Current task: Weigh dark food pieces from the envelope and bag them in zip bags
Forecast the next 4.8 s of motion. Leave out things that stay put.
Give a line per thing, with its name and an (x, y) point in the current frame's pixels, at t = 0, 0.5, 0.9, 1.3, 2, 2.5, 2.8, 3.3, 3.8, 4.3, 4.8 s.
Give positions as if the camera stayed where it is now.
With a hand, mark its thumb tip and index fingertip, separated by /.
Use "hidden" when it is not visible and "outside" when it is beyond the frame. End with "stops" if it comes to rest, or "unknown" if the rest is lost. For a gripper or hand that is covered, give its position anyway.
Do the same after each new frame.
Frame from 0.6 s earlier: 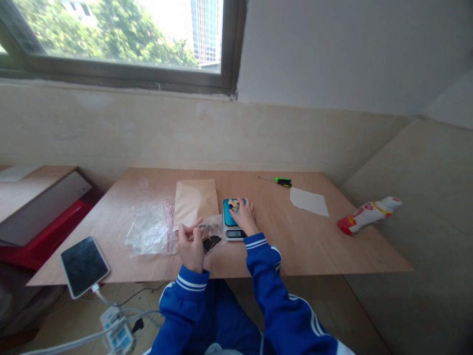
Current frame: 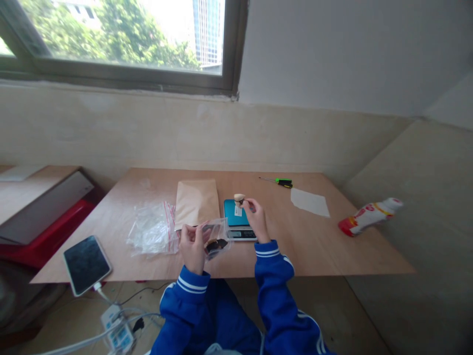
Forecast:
clear zip bag: (214, 238) (212, 240) (215, 244) (216, 247) (233, 227) (233, 232) (234, 235) (236, 233) (234, 238) stops
bunch of dark and pale food pieces: (239, 198) (221, 241) (220, 249) (218, 245) (233, 226) (234, 227) (236, 228) (242, 229) (240, 231) (236, 234) (238, 236)
left hand: (202, 224)/(197, 234) (199, 226)/(192, 233) (200, 226)/(196, 231) (205, 225)/(204, 230) (213, 228)/(212, 222) (207, 220)/(209, 225) (207, 218)/(207, 226) (211, 219)/(213, 223) (212, 224)/(212, 227) (208, 224)/(206, 227) (219, 228)/(218, 223)
right hand: (243, 202)/(242, 203) (241, 218)/(231, 209) (229, 236)/(219, 225) (234, 223)/(234, 225) (256, 214)/(254, 217) (264, 216)/(258, 220) (266, 220)/(261, 225) (261, 223)/(255, 226) (260, 223)/(255, 224) (256, 225)/(250, 228) (252, 228)/(249, 232)

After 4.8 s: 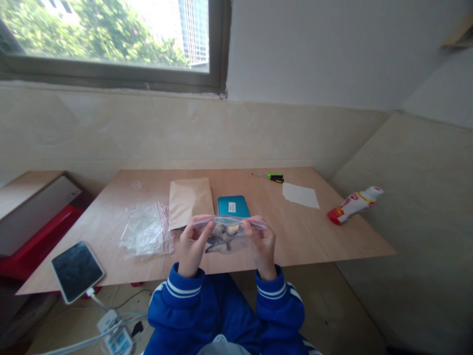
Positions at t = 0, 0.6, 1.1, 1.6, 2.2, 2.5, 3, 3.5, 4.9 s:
left hand: (212, 223)/(211, 219) (214, 228)/(213, 229) (215, 228)/(215, 228) (210, 226)/(210, 224) (214, 230)/(215, 231) (214, 228)/(216, 231) (210, 228)/(212, 231) (218, 230)/(216, 226) (214, 231)/(216, 232)
right hand: (244, 222)/(242, 225) (243, 224)/(243, 230) (228, 232)/(230, 229) (228, 231)/(230, 230) (232, 226)/(232, 234) (223, 231)/(225, 234) (220, 231)/(220, 235) (225, 230)/(222, 235) (229, 230)/(229, 232)

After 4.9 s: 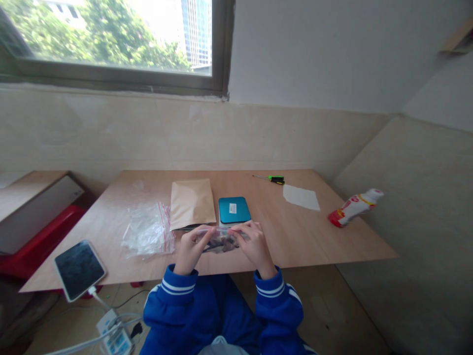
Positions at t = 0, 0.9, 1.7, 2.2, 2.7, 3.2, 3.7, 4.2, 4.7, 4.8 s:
clear zip bag: (221, 239) (218, 242) (227, 226) (273, 218) (270, 215) stops
bunch of dark and pale food pieces: hidden (224, 246) (226, 233) (265, 222) (267, 215) stops
dark food piece: hidden hidden hidden hidden hidden hidden (195, 216) (237, 204) (234, 209) (234, 209)
left hand: (215, 231)/(217, 232) (195, 222)/(200, 238) (188, 221)/(204, 217) (183, 226)/(188, 215) (182, 213)/(183, 208) (183, 212)/(184, 207) (184, 210)/(185, 206) (184, 209)/(184, 205) (185, 210)/(185, 206) (187, 210)/(187, 207)
right hand: (230, 230)/(230, 232) (240, 230)/(236, 232) (237, 238)/(238, 229) (276, 225)/(277, 224) (246, 211)/(242, 207) (190, 218)/(185, 212) (196, 218)/(192, 216) (239, 206)/(237, 203) (223, 220)/(215, 216) (206, 226)/(195, 220)

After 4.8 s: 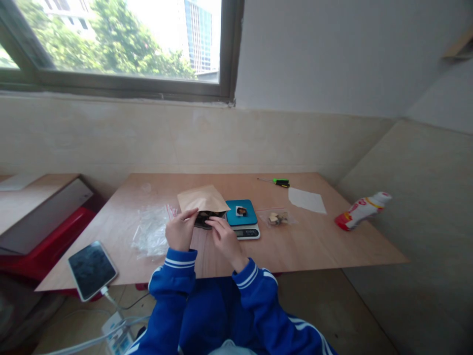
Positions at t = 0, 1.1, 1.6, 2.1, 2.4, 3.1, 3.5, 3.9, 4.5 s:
dark food piece: hidden hidden hidden (226, 224) (243, 217) stops
dark food pieces with pale ends: hidden hidden hidden hidden hidden hidden hidden (215, 228) (238, 202)
left hand: (196, 213)/(196, 210) (200, 219)/(201, 217) (197, 219)/(198, 216) (195, 219)/(195, 215) (194, 219)/(195, 216) (197, 222)/(198, 219) (196, 221)/(196, 218) (193, 219)/(193, 216) (183, 221)/(183, 217)
right hand: (215, 228)/(204, 223) (212, 225)/(206, 217) (211, 231)/(203, 230) (232, 227)/(231, 224) (247, 219)/(246, 218) (208, 229)/(201, 219) (208, 230)/(200, 223) (220, 229)/(218, 220) (237, 204)/(235, 198)

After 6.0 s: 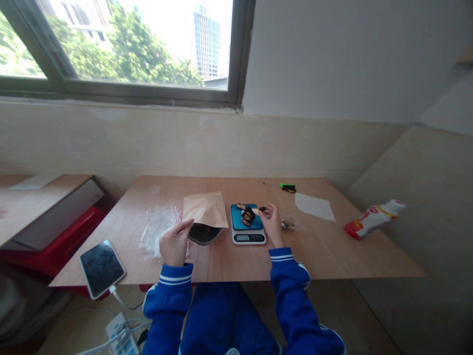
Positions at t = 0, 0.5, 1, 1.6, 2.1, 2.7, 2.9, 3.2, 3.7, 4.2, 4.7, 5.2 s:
dark food pieces with pale ends: (258, 211) (259, 221) stops
dark food piece: hidden hidden hidden hidden hidden hidden hidden (212, 234) (242, 214) (237, 216) stops
left hand: (190, 224)/(191, 221) (193, 225)/(193, 221) (193, 225)/(193, 221) (202, 227)/(203, 223) (204, 227)/(205, 224) (202, 227)/(203, 223) (201, 226)/(201, 223) (201, 226)/(202, 223) (196, 226)/(197, 222) (196, 226)/(196, 223) (196, 227)/(197, 223) (201, 228)/(203, 226)
right hand: (260, 210)/(267, 203) (261, 220)/(267, 212) (264, 219)/(264, 213) (212, 236)/(205, 227) (214, 231)/(207, 226) (215, 234)/(212, 230) (214, 235)/(211, 233) (216, 235)/(212, 234) (246, 212)/(243, 212) (238, 219)/(233, 216) (223, 243)/(213, 244) (216, 241)/(209, 230)

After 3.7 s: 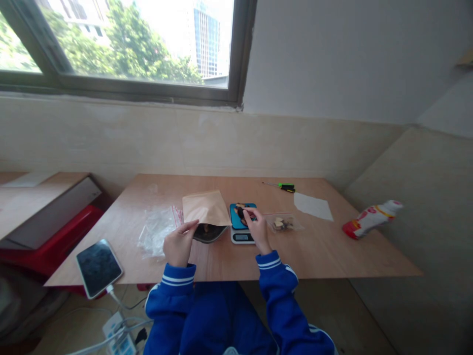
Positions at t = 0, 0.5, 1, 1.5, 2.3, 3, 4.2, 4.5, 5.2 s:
clear zip bag: hidden hidden hidden hidden (164, 229) (170, 218) (207, 232) (206, 237) (202, 237)
left hand: (195, 225)/(195, 222) (194, 225)/(195, 222) (195, 226)/(196, 223) (200, 228)/(201, 225) (181, 231)/(180, 221) (178, 225)/(176, 219) (210, 237)/(209, 234) (203, 239)/(204, 242) (184, 235)/(185, 237)
right hand: (245, 212)/(242, 211) (237, 218)/(232, 215) (222, 242)/(211, 243) (215, 240)/(208, 229) (230, 240)/(221, 236) (217, 247)/(208, 243) (215, 239)/(206, 231) (210, 238)/(206, 236) (223, 229)/(225, 233)

